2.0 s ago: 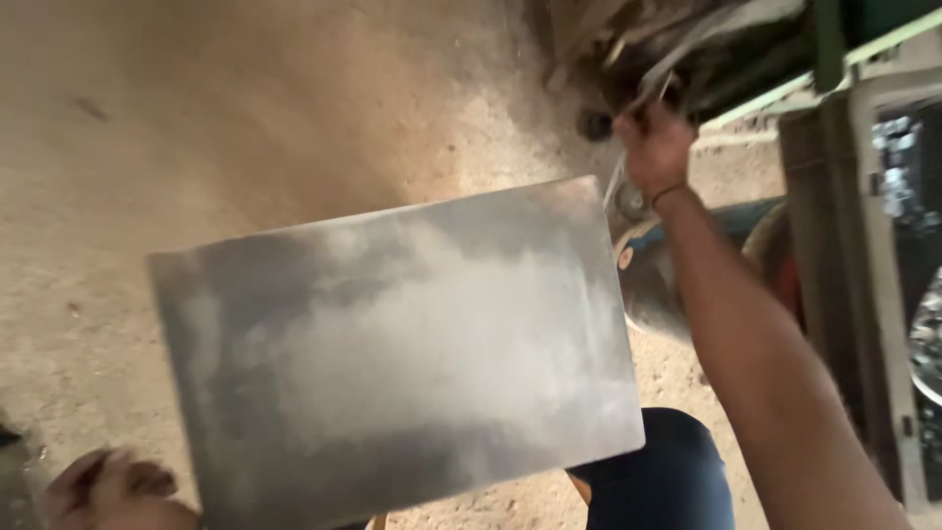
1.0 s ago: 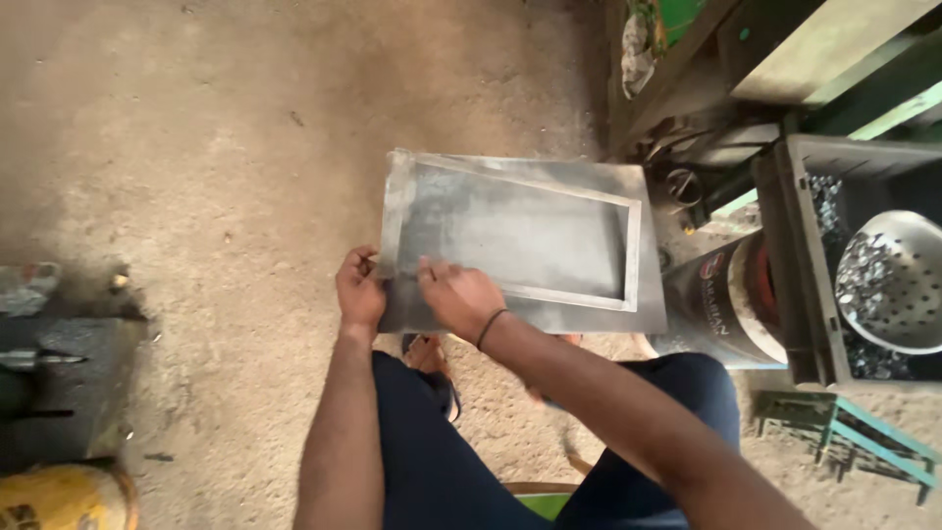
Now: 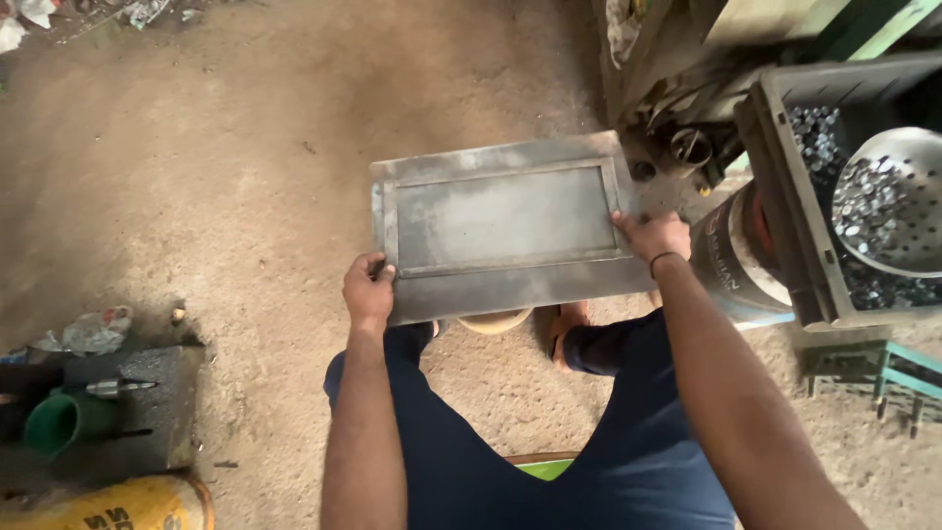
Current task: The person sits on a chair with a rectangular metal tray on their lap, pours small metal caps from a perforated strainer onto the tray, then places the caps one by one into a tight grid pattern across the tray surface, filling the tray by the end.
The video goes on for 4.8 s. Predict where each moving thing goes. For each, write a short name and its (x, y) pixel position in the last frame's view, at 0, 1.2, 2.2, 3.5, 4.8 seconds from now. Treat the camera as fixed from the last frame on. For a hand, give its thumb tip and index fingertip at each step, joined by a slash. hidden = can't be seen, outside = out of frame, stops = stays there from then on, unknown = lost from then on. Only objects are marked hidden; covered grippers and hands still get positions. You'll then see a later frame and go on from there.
rectangular metal tray: (508, 227) (522, 247) stops
thin rectangular metal frame: (500, 216) (516, 238) stops
perforated metal strainer bowl: (898, 202) (898, 202) (907, 181) (802, 176) (632, 182)
pile of small metal caps: (870, 205) (870, 205) (863, 185) (780, 188) (546, 227)
left hand: (392, 262)/(381, 250) (394, 287)/(386, 276) (395, 282)/(389, 274) (422, 275)/(400, 247) (461, 282)/(414, 253)
right hand: (608, 212)/(643, 215) (640, 247)/(653, 264) (927, 220)/(915, 218) (792, 248)/(803, 224) (661, 245)/(702, 201)

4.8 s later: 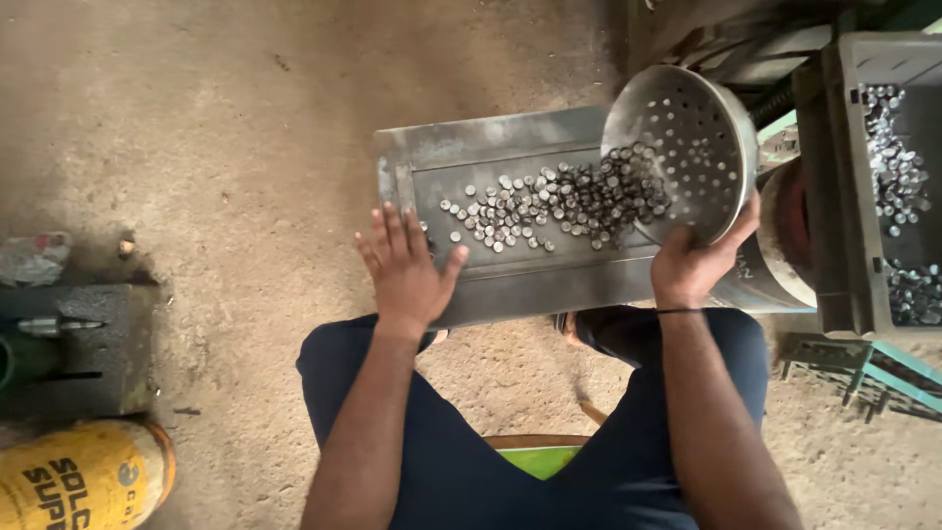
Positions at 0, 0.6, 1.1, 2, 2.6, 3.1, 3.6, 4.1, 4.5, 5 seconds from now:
thin rectangular metal frame: (536, 208) (536, 208) (536, 208) (536, 208) (536, 208) (536, 208) (546, 203) (555, 204) stops
perforated metal strainer bowl: (679, 156) (663, 161) (744, 144) outside outside (928, 182) hidden hidden hidden hidden
left hand: (460, 248)/(407, 209) (565, 238)/(525, 172) (621, 245)/(603, 175) (867, 328)/(826, 241) (870, 330)/(828, 241) (528, 202)/(492, 163) (423, 226)/(407, 229) (477, 216)/(467, 212) (470, 207)/(465, 200) (464, 199)/(458, 192)
right hand: (692, 230)/(752, 187) (679, 232)/(735, 187) (727, 228)/(804, 195) outside outside (906, 182)/(930, 175) (688, 192)/(703, 184) (543, 221)/(548, 199) (486, 241)/(478, 227) (504, 220)/(502, 211)

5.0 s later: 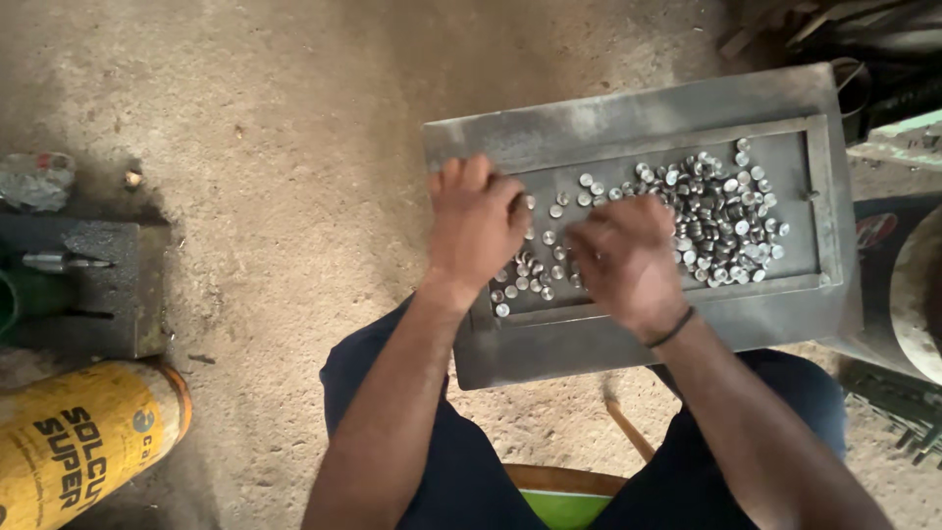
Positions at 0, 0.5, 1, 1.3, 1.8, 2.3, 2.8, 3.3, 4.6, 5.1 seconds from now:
left hand: (528, 204)/(522, 195) (534, 269)/(534, 253) (539, 247)/(537, 240) (547, 241)/(541, 230) (543, 219)/(532, 215) (550, 268)/(545, 253) (546, 234)/(542, 229) (541, 268)/(538, 254) (509, 255)/(509, 247) (515, 259)/(505, 251)
right hand: (576, 240)/(576, 230) (579, 245)/(581, 230) (586, 228)/(584, 223) (578, 231)/(577, 226) (565, 241)/(570, 238) (574, 227)/(581, 226) (583, 219)/(589, 220) (571, 251)/(572, 238) (571, 240)/(562, 230) (569, 224)/(577, 222)

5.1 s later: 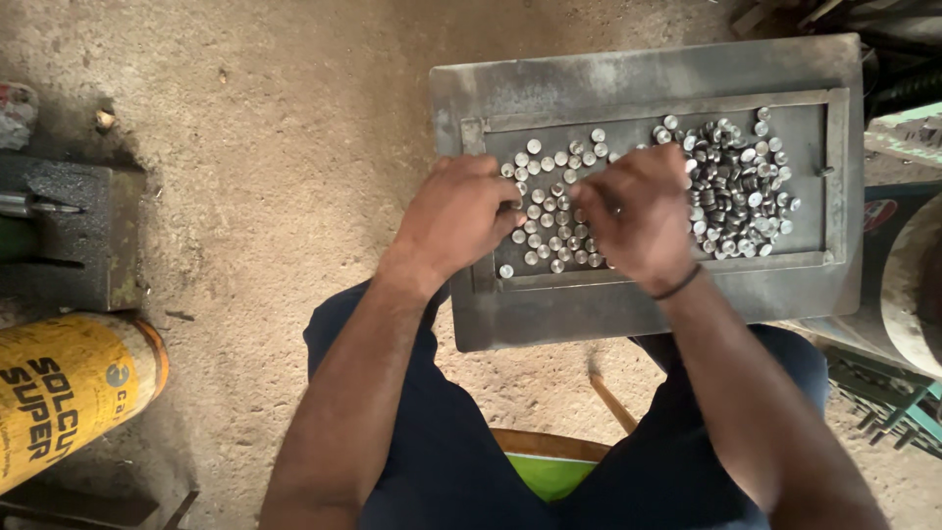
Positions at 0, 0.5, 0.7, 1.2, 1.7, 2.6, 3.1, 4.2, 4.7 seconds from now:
left hand: (519, 221)/(509, 213) (523, 207)/(512, 205) (523, 199)/(519, 198) (532, 196)/(530, 187) (538, 191)/(529, 185) (552, 280)/(547, 265) (531, 257)/(520, 238) (505, 180)/(494, 174) (499, 167)/(488, 162)
right hand: (577, 188)/(586, 186) (605, 227)/(603, 218) (600, 194)/(606, 187) (617, 190)/(624, 185) (603, 191)/(604, 185) (628, 196)/(636, 195) (628, 195)/(636, 191) (617, 204)/(627, 192) (638, 202)/(646, 198)

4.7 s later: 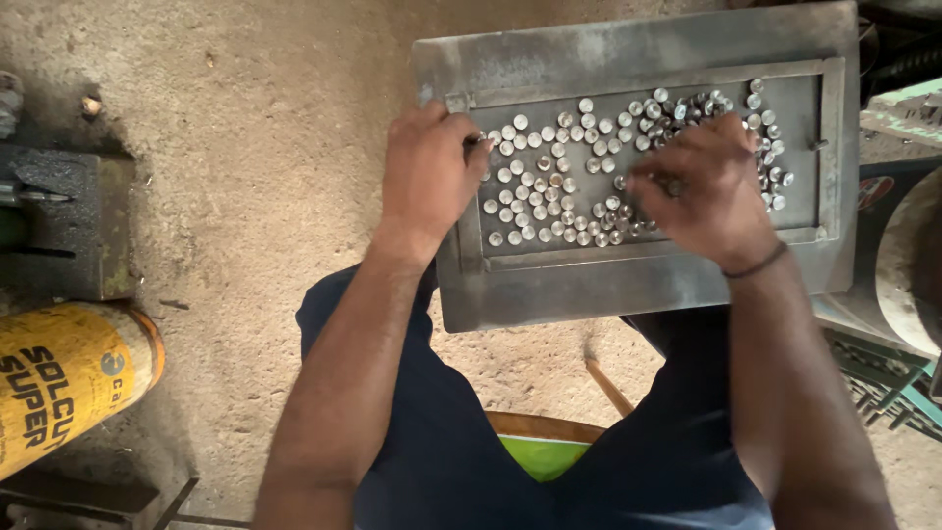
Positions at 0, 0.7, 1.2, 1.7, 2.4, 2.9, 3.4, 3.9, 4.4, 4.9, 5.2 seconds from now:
left hand: (486, 145)/(475, 140) (574, 236)/(564, 234) (578, 200)/(577, 196) (598, 256)/(586, 243) (565, 213)/(553, 200) (556, 222)/(537, 182) (562, 207)/(559, 185) (562, 206)/(553, 201) (580, 216)/(570, 208) (559, 176)/(554, 169) (552, 198)/(546, 192)
right hand: (629, 180)/(636, 175) (623, 186)/(634, 182) (629, 197)/(647, 191) (627, 206)/(627, 199) (602, 217)/(598, 202) (664, 208)/(675, 173) (647, 200)/(645, 181) (608, 228)/(610, 213) (617, 194)/(621, 183) (592, 212)/(596, 204) (620, 183)/(632, 183)

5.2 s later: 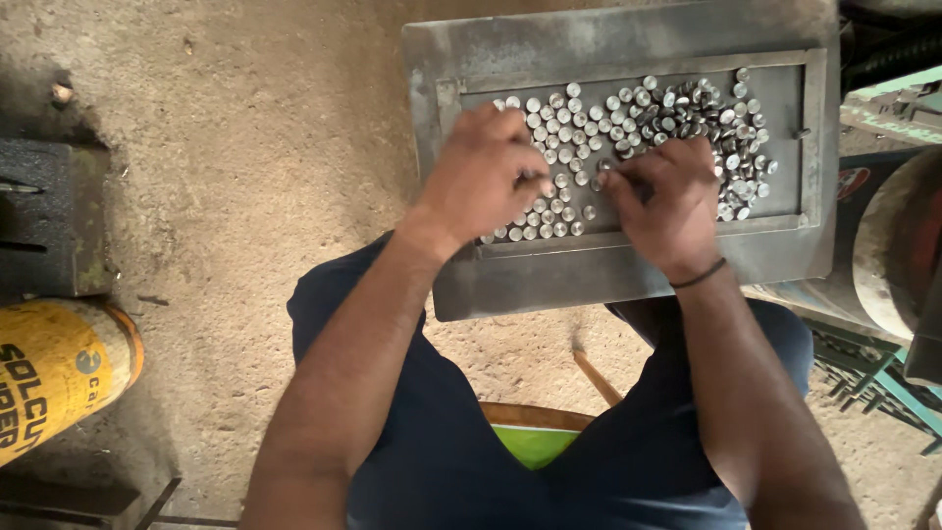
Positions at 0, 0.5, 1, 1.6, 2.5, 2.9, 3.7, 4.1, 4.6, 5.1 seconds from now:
left hand: (544, 187)/(538, 180) (561, 187)/(551, 179) (584, 229)/(574, 215) (578, 201)/(571, 191) (593, 194)/(588, 186) (579, 183)/(583, 170) (593, 181)/(585, 174) (600, 215)/(594, 207) (600, 225)/(589, 214) (584, 220)/(578, 212)
right hand: (610, 172)/(622, 172) (598, 178)/(601, 176) (690, 184)/(711, 165) (644, 179)/(646, 169) (632, 198)/(638, 191) (618, 187)/(623, 189) (637, 222)/(631, 214) (658, 182)/(662, 179) (641, 198)/(641, 189) (621, 208)/(619, 191)

